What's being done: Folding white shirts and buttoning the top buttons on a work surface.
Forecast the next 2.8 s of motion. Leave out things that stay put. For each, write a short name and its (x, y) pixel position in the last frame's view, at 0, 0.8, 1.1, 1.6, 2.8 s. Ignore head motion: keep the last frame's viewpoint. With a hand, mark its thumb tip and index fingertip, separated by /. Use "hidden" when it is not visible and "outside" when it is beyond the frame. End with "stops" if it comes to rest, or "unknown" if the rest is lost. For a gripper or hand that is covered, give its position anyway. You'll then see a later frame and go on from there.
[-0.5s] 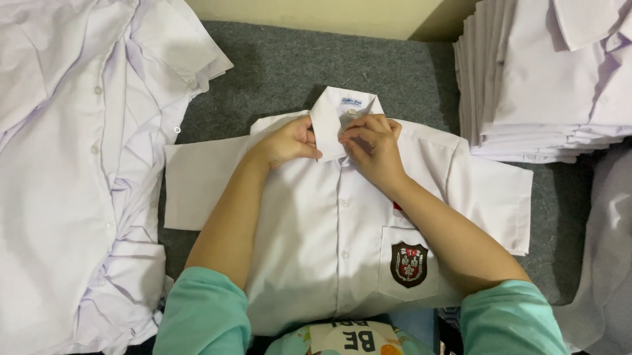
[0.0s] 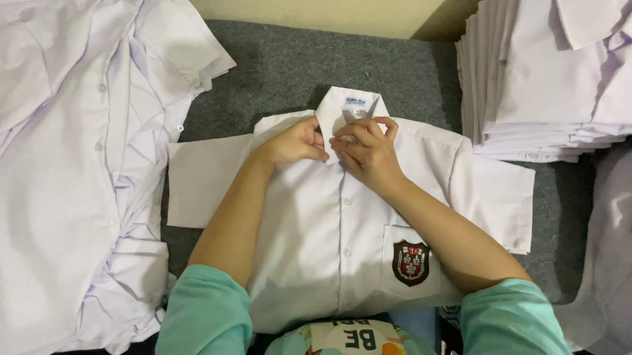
left hand: (325, 161)/(335, 129) (331, 151)/(333, 127) (328, 165)/(334, 127) (325, 159)/(328, 126) (326, 114)/(311, 135)
right hand: (335, 145)/(336, 149) (411, 98)/(416, 98) (372, 132)/(385, 161) (382, 163)/(379, 154) (378, 143)/(396, 163)

